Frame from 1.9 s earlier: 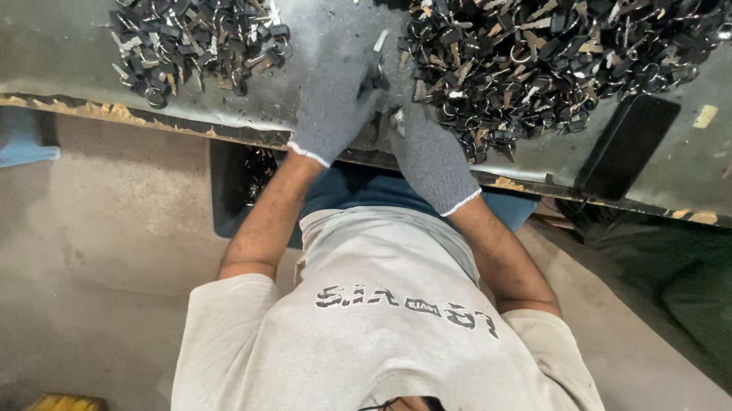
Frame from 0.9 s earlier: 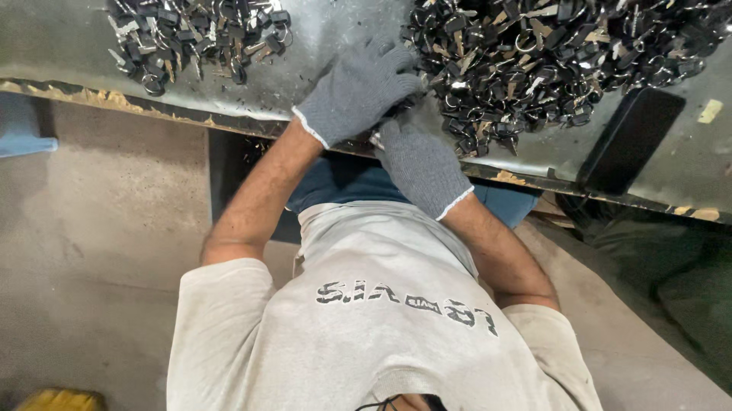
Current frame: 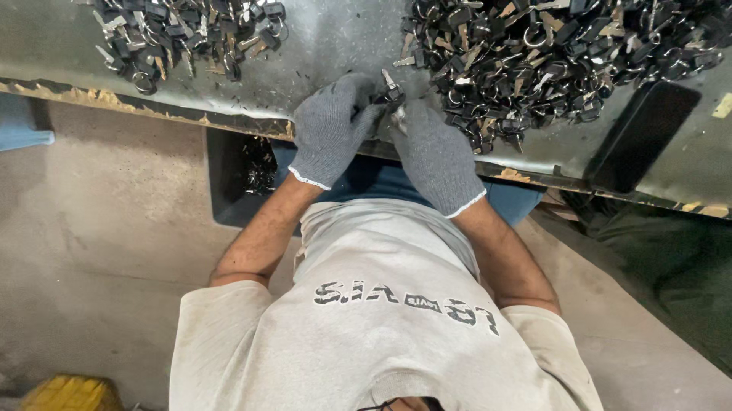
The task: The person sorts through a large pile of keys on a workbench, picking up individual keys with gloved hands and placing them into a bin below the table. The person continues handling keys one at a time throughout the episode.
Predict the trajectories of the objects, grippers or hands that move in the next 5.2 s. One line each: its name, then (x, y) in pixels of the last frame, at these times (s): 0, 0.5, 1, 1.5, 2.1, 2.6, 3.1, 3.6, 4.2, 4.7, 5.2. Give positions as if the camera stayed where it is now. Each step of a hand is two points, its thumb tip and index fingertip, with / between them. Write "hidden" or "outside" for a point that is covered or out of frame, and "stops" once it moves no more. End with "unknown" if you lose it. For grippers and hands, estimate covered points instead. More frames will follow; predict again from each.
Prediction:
small metal hand tool: (398, 115) (392, 103) (391, 103) (392, 107) (392, 111) (394, 102) (402, 114) (390, 100) (397, 94) (394, 102) (394, 99)
black-headed keys on ring: (392, 94) (388, 84) (391, 88) (390, 82) (391, 99) (342, 61) hidden hidden hidden hidden hidden
left hand: (378, 113)/(369, 85) (375, 106)/(376, 94) (373, 113)/(377, 96) (372, 117)/(385, 84) (378, 118)/(369, 115) (352, 86)/(345, 83) (372, 100)/(359, 72) (370, 106)/(377, 85) (375, 105)/(374, 94) (386, 85)/(388, 50) (371, 102)/(378, 84)
right hand: (394, 130)/(420, 85) (396, 119)/(414, 71) (397, 111)/(422, 72) (392, 117)/(421, 78) (398, 122)/(410, 112) (392, 118)/(412, 76) (395, 130)/(414, 101) (392, 111)/(405, 89) (395, 111)/(408, 87) (391, 120)/(410, 103) (396, 107)/(412, 96)

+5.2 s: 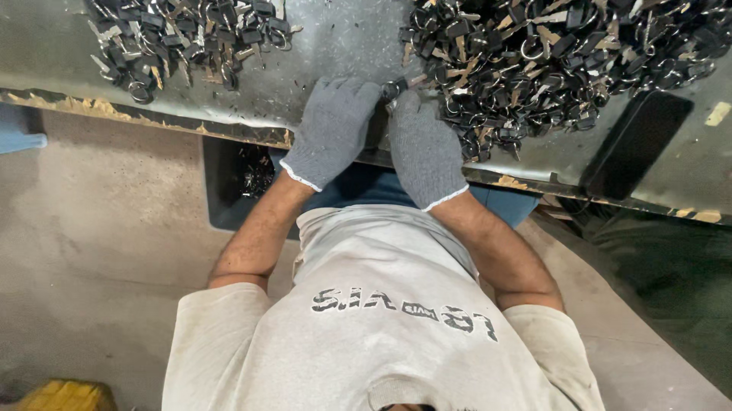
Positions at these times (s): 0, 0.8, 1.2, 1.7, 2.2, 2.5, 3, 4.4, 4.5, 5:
small metal hand tool: (391, 106) (395, 101) (392, 105) (389, 111) (386, 116) (395, 105) (391, 100) (409, 160) (430, 172) (399, 136)
smaller heap of keys: (189, 39) (189, 39) (189, 39) (189, 39) (189, 39) (189, 39) (189, 39) (140, 49) (138, 66) (138, 66)
left hand: (368, 109)/(375, 91) (367, 103)/(359, 52) (366, 106)/(375, 86) (369, 115)/(379, 84) (373, 112)/(364, 107) (374, 118)/(364, 116) (370, 113)/(370, 99) outside (360, 34)/(352, 15) (401, 98)/(396, 82)
right hand: (393, 114)/(409, 103) (400, 116)/(413, 86) (392, 103)/(401, 86) (384, 120)/(394, 99) (395, 123)/(408, 117) (395, 123)/(409, 86) (389, 120)/(402, 93) (403, 169)/(420, 149) (422, 185)/(441, 162) (405, 144)/(417, 130)

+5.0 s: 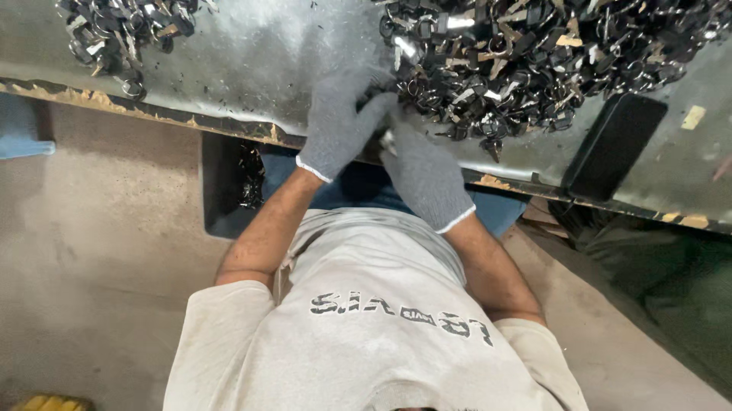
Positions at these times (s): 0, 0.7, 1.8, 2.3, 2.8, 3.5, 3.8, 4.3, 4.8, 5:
small metal hand tool: (388, 139) hidden hidden (393, 103) (387, 117) (380, 135) (369, 164) (377, 121) (379, 121) (382, 124)
black-headed keys on ring: hidden (376, 92) (371, 96) (370, 94) (377, 112) (378, 113) hidden hidden hidden hidden
left hand: (388, 101)/(383, 85) (360, 118)/(365, 103) (359, 122)/(362, 94) (360, 123)/(354, 89) (360, 143)/(358, 138) (368, 147)/(359, 147) (374, 119)/(371, 95) (361, 131)/(363, 114) (363, 133)/(364, 115) (359, 132)/(359, 99)
right hand: (394, 148)/(405, 134) (384, 127)/(393, 123) (383, 130)/(394, 124) (379, 120)/(397, 104) (384, 138)/(393, 134) (378, 143)/(394, 128) (366, 180)/(375, 155) (379, 132)/(388, 110) (385, 134)/(393, 121) (384, 140)/(391, 126)

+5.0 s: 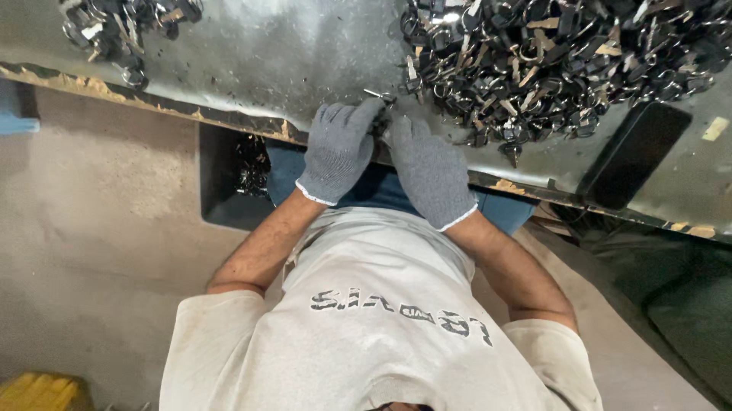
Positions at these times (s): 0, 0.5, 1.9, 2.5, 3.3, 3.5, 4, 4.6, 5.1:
small metal hand tool: (393, 120) (399, 128) (407, 129) (396, 113) (403, 114) (405, 115) (405, 112) (404, 110) hidden
black-headed keys on ring: hidden hidden hidden hidden hidden hidden hidden (388, 96) (393, 114)
left hand: (370, 129)/(372, 95) (372, 129)/(368, 124) (385, 109)/(386, 94) (372, 119)/(377, 95) (376, 122)/(383, 100) (373, 124)/(380, 102) (369, 128)/(379, 101) (376, 124)/(372, 115) (378, 145)/(374, 140)
right hand: (395, 137)/(403, 123) (399, 141)/(410, 117) (401, 145)/(419, 131) (389, 135)/(407, 115) (404, 128)/(413, 114) (399, 130)/(414, 110) (397, 135)/(406, 127) (396, 131)/(412, 104) (399, 141)/(409, 132)

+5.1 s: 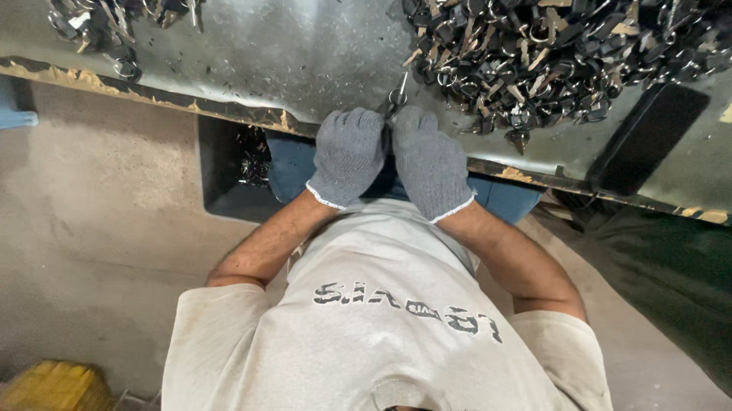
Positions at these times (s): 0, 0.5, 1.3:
black-headed keys on ring: (396, 100) (397, 99) (392, 81)
left hand: (380, 133)/(376, 128) (378, 137)/(378, 123) (383, 95)/(377, 74)
right hand: (402, 128)/(412, 119) (405, 131)/(414, 125) (413, 125)/(433, 109)

